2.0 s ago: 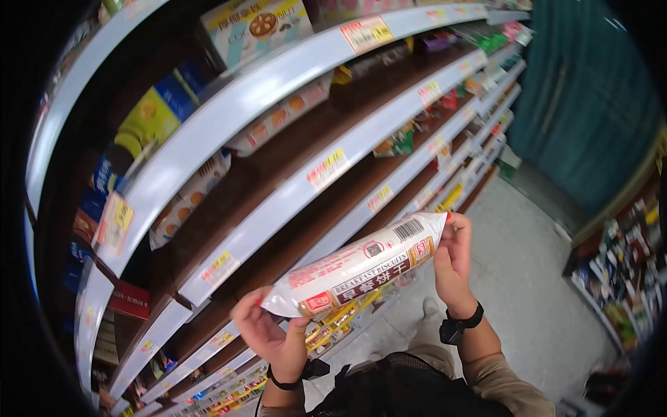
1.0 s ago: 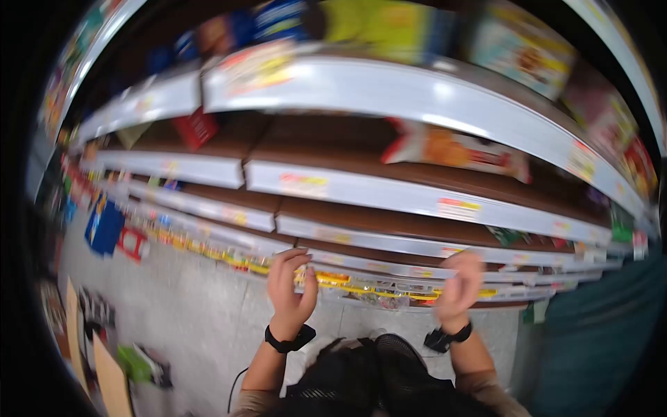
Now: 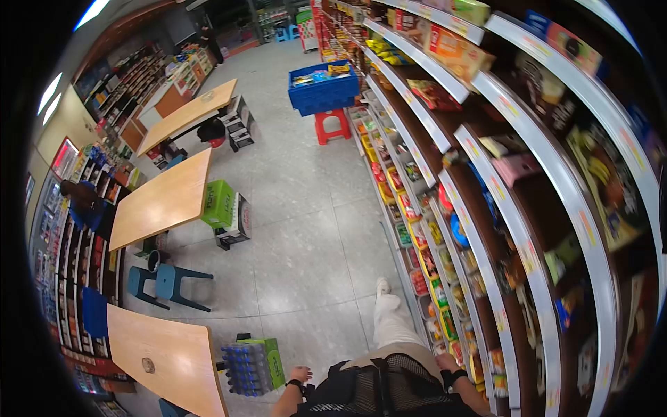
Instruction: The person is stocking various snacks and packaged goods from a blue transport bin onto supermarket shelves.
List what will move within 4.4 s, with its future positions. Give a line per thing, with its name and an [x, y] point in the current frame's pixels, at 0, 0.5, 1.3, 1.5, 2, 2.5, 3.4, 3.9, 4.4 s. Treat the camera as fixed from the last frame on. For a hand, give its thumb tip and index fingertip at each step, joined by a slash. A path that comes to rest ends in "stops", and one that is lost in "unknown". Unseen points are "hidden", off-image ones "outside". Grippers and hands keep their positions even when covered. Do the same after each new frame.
brown biscuit roll with yellow ends: hidden hidden hidden hidden hidden hidden [312, 63] [307, 52] [309, 80]
left hand: [308, 367]/[310, 369] [307, 242]/[310, 245] [296, 205]/[299, 209] [306, 153]/[309, 156] [291, 153]/[295, 155] [284, 113]/[285, 117] [305, 66]/[307, 69] [308, 49]/[307, 54] [316, 70]/[318, 76]
right hand: [433, 358]/[433, 361] [391, 205]/[388, 210] [360, 147]/[359, 151] [359, 138]/[361, 141] [344, 101]/[343, 103] [333, 72]/[332, 74] [312, 60]/[311, 63] [316, 50]/[323, 52] [301, 85]/[308, 90]

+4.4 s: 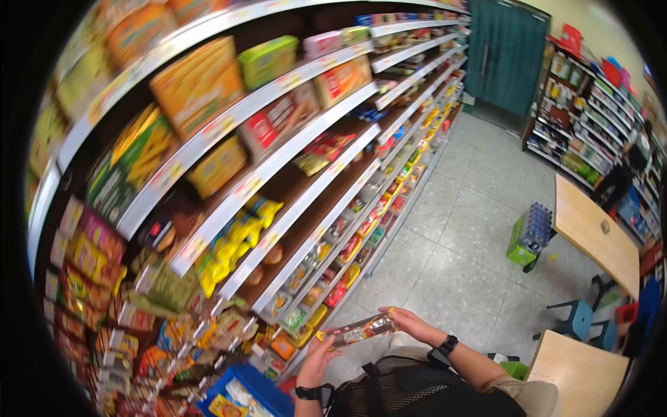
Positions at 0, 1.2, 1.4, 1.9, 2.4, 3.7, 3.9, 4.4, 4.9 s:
brown biscuit roll with yellow ends: [360, 330] [483, 170] [489, 151] [491, 128] [493, 96] [453, 31] [450, 30] [447, 30] hidden
left hand: [329, 337]/[335, 330] [464, 164]/[465, 168] [472, 144]/[473, 148] [483, 121]/[481, 123] [485, 92]/[484, 95] [453, 36]/[451, 29] [449, 33]/[448, 28] [455, 39]/[454, 36] [478, 116]/[478, 118]
right hand: [391, 314]/[379, 313] [506, 174]/[502, 174] [508, 157]/[505, 157] [506, 138]/[502, 138] [506, 100]/[501, 101] [461, 34]/[457, 31] [452, 34]/[451, 29] [457, 37]/[455, 34] [465, 80]/[465, 82]

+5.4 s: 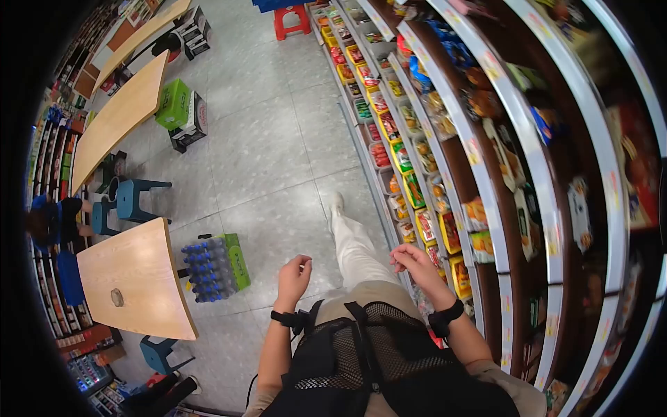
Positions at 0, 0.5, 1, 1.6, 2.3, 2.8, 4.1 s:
left hand: [310, 262]/[309, 260] [242, 159]/[247, 162] [231, 187]/[231, 190] [241, 16]/[244, 20] outside outside outside
right hand: [397, 255]/[392, 256] [298, 71]/[299, 72] [274, 8]/[270, 10] [339, 81]/[342, 85] outside outside outside

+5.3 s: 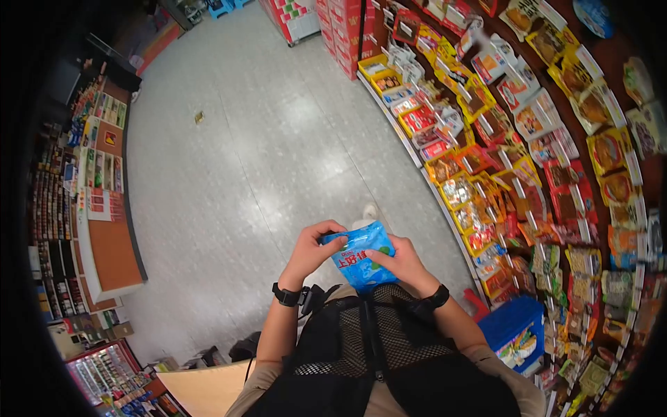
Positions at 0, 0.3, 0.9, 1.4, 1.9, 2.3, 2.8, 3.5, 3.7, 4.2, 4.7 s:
blue Oishi candy bag: [362, 255] [353, 157] [322, 48] outside outside outside outside outside outside stops
left hand: [345, 240]/[345, 239] [333, 126]/[335, 126] [298, 25]/[304, 24] outside outside unknown
right hand: [368, 253]/[367, 247] [359, 136]/[359, 136] [319, 27]/[319, 31] outside outside outside unknown

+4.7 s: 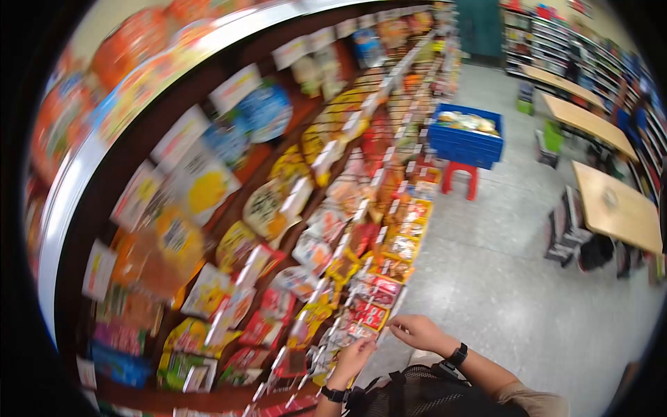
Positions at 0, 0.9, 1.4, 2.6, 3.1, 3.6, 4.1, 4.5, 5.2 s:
white and green printed snack pouch: hidden [485, 134] [485, 134] [485, 134] [485, 132] [505, 99] [514, 87] [503, 71] [478, 61]
left hand: [372, 345]/[374, 343] [421, 263]/[418, 266] [469, 199]/[470, 204] [491, 131]/[490, 136] [488, 125]/[489, 132] [505, 95]/[505, 98] [513, 81]/[512, 83] [501, 66]/[501, 68] [477, 55]/[477, 58]
right hand: [395, 330]/[394, 328] [512, 320]/[509, 323] [530, 218]/[529, 223] [501, 128]/[500, 130] [495, 133]/[494, 136] [516, 95]/[514, 96] [519, 85]/[519, 88] [505, 68]/[505, 71] [482, 58]/[481, 61]

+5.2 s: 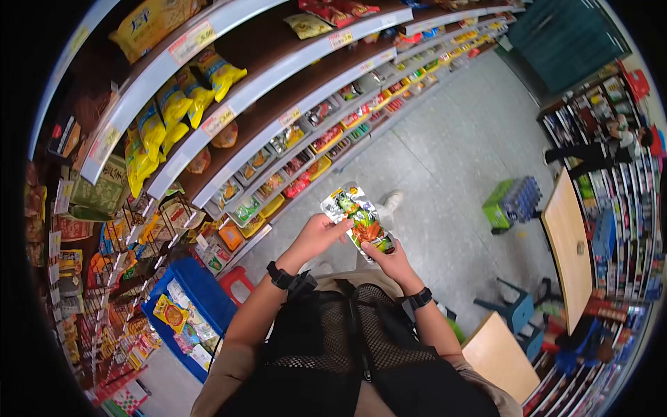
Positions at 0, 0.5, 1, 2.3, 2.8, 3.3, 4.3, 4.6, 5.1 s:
white and green printed snack pouch: [359, 221] [381, 117] hidden hidden hidden hidden hidden hidden hidden
round cream and green snack bag: [224, 347] [224, 347] [224, 347] [224, 347] [224, 347] [218, 353] outside outside outside
left hand: [351, 223]/[353, 226] [371, 116]/[368, 117] [296, 244]/[299, 238] [222, 387]/[225, 381] [207, 367]/[210, 365] [209, 360]/[209, 358] outside outside outside
right hand: [364, 244]/[363, 237] [398, 122]/[396, 124] [339, 111]/[342, 114] [212, 352]/[212, 351] [215, 364]/[222, 366] [221, 360]/[224, 357] outside/[215, 414] outside outside

